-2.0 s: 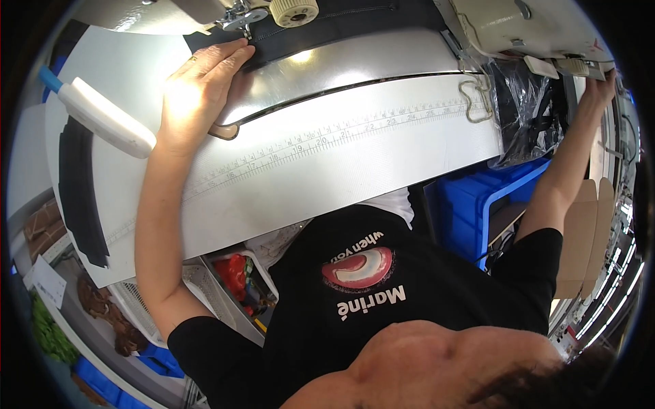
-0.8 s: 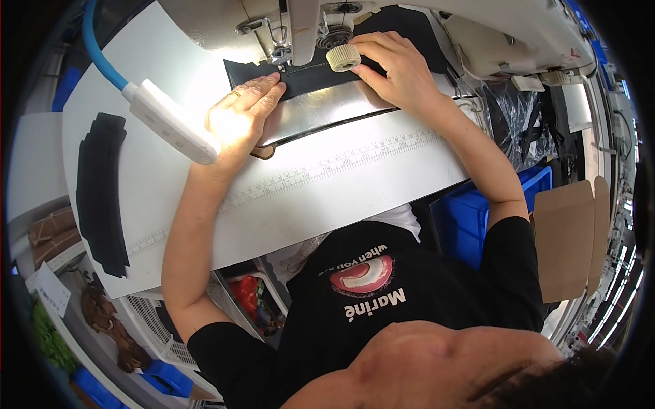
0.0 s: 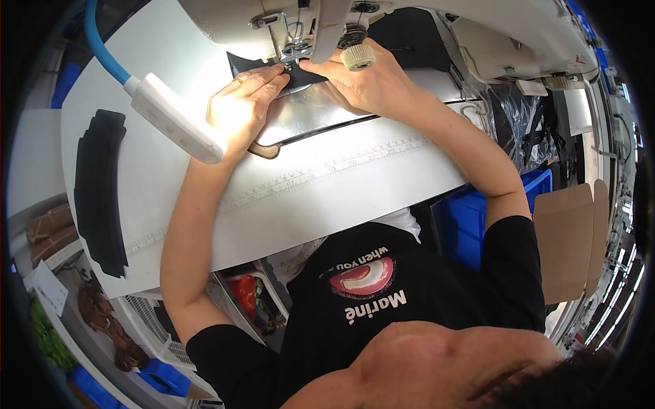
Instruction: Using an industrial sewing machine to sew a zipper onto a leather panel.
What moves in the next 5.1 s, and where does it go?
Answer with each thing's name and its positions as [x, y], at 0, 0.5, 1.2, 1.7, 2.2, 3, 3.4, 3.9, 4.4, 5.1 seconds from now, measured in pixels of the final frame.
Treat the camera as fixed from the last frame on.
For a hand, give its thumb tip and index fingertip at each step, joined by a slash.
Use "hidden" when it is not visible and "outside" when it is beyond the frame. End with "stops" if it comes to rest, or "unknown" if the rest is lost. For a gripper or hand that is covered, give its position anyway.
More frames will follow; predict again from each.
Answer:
black leather panel with zipper: [336, 53] [342, 50] [361, 133] [362, 144] [358, 137] [357, 134] [357, 133] [356, 132] [359, 139] [361, 143]
left hand: [269, 90]/[283, 76] [265, 85]/[283, 72] [306, 123]/[291, 91] [305, 125]/[296, 85] [309, 128]/[299, 87] [304, 126]/[293, 85] [304, 126]/[294, 85] [306, 126]/[293, 86] [305, 126]/[300, 84] [306, 118]/[294, 82]
right hand: [325, 86]/[311, 70] [360, 76]/[345, 50] [359, 254]/[356, 238] [335, 105]/[323, 72] [595, 56]/[589, 49] unknown

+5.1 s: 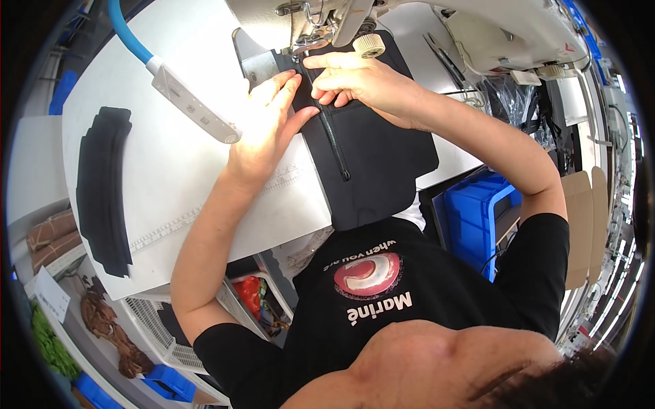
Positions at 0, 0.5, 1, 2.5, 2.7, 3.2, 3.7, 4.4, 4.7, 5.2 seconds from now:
black leather panel with zipper: [366, 133] [369, 130] [369, 131] [365, 100] [362, 98] [364, 120] [360, 126] [361, 117] [360, 116] [361, 107]
left hand: [312, 111]/[301, 76] [309, 114]/[304, 79] [316, 118]/[309, 81] [355, 168]/[335, 159] [356, 161]/[332, 158] [333, 202]/[346, 174] [335, 210]/[346, 177] [325, 177]/[319, 158] [300, 115]/[292, 94] [295, 106]/[300, 85]
right hand: [319, 81]/[309, 67] [335, 68]/[330, 67] [322, 108]/[323, 58] [431, 212]/[435, 193] [391, 205]/[386, 172] [396, 224]/[400, 200] [332, 124]/[315, 95] [368, 186]/[339, 172] [369, 189]/[340, 174] [367, 177]/[339, 165]

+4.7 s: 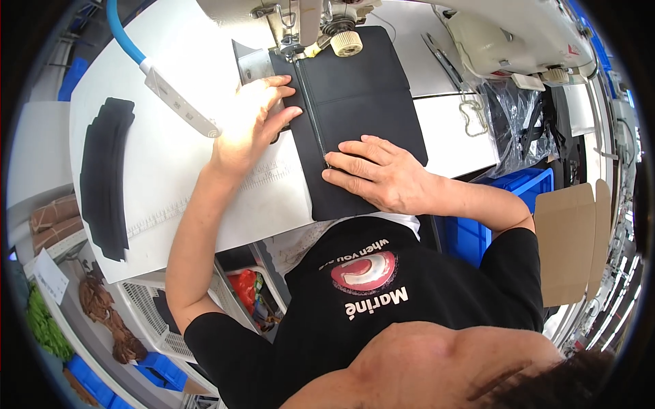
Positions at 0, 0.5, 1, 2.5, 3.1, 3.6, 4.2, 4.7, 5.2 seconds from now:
black leather panel with zipper: [353, 115] [354, 106] [351, 85] [332, 77] [333, 69] [332, 68] stops
left hand: [294, 113]/[287, 91] [291, 104]/[295, 83] [303, 114]/[300, 84] [296, 99]/[295, 71] [299, 110]/[299, 85] [294, 98]/[297, 74] [293, 95]/[297, 71] stops
right hand: [360, 188]/[330, 171] [359, 176]/[330, 162] [343, 142]/[321, 131] [323, 46]/[324, 61] [319, 94]/[310, 77] [468, 75]/[463, 45] [586, 36]/[588, 39] unknown

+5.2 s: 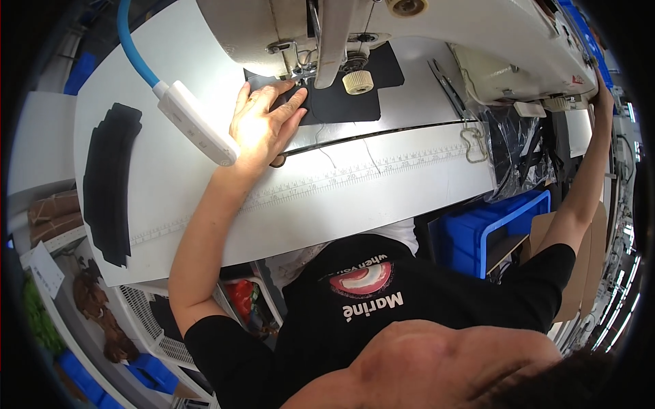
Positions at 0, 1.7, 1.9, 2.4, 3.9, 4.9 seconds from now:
black leather panel with zipper: [336, 90] [368, 123] [368, 123] [364, 126] [365, 117] hidden
left hand: [298, 112]/[304, 91] [311, 133]/[301, 99] [311, 135]/[303, 93] [317, 140]/[306, 100] [313, 130]/[308, 92] unknown
right hand: [589, 75]/[587, 75] [443, 143]/[450, 145] [443, 139]/[451, 142] [400, 125]/[404, 114] [591, 56]/[589, 54] [588, 50]/[583, 43]

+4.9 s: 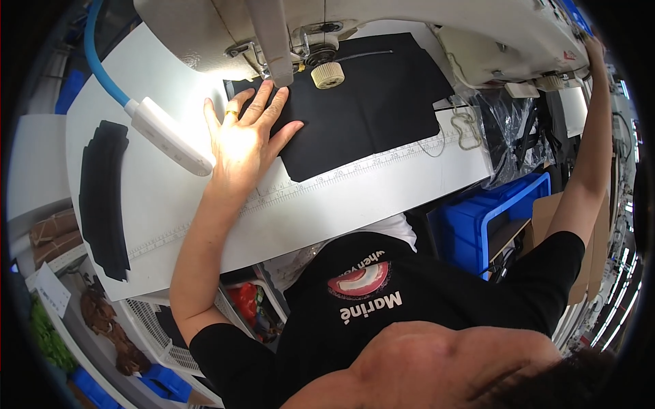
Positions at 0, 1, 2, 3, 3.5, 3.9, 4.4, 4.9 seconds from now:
black leather panel with zipper: hidden [350, 221] [343, 200] [317, 140] [292, 155] [287, 213] [175, 336] [175, 336]
metal thread snips: hidden [433, 74] [293, 148] [397, 98] [442, 82] stops
right hand: [578, 28]/[573, 22] [594, 80]/[583, 71] [309, 151]/[301, 131] [371, 75]/[364, 73] [349, 77]/[336, 75] [349, 67]/[335, 73] [352, 69]/[339, 69] [343, 84]/[334, 86]

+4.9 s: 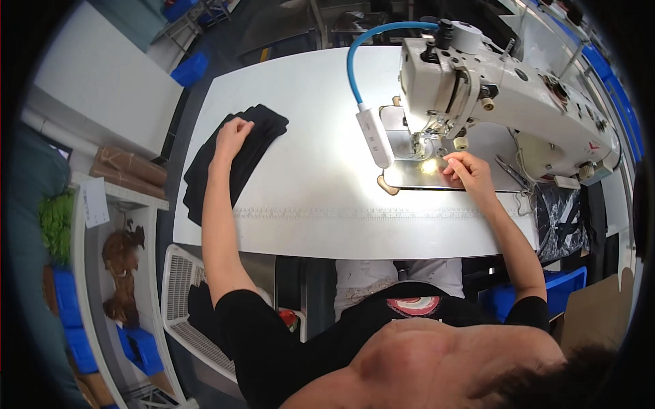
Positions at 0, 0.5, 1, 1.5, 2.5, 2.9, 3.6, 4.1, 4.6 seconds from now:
black leather panel with slot: [233, 162] [230, 162] [369, 260] [369, 256] [389, 211] [368, 223] [366, 207] [397, 207] [395, 208]
black rectangular lining piece: hidden hidden hidden hidden hidden hidden [586, 197] [608, 212] [469, 198]
left hand: [257, 125]/[250, 129] [218, 137]/[220, 143] [406, 223]/[409, 205] [382, 224]/[378, 204] [395, 139]/[376, 138] [375, 136]/[363, 132] [348, 154]/[349, 139] [405, 212]/[410, 199] [441, 220]/[449, 215]
right hand: [451, 161]/[444, 161] [440, 171]/[435, 167] [420, 214]/[413, 202] [409, 197]/[415, 159] [435, 154]/[432, 133] [435, 157]/[441, 139] [593, 205]/[596, 206] [607, 208]/[607, 204] [479, 251]/[490, 221]

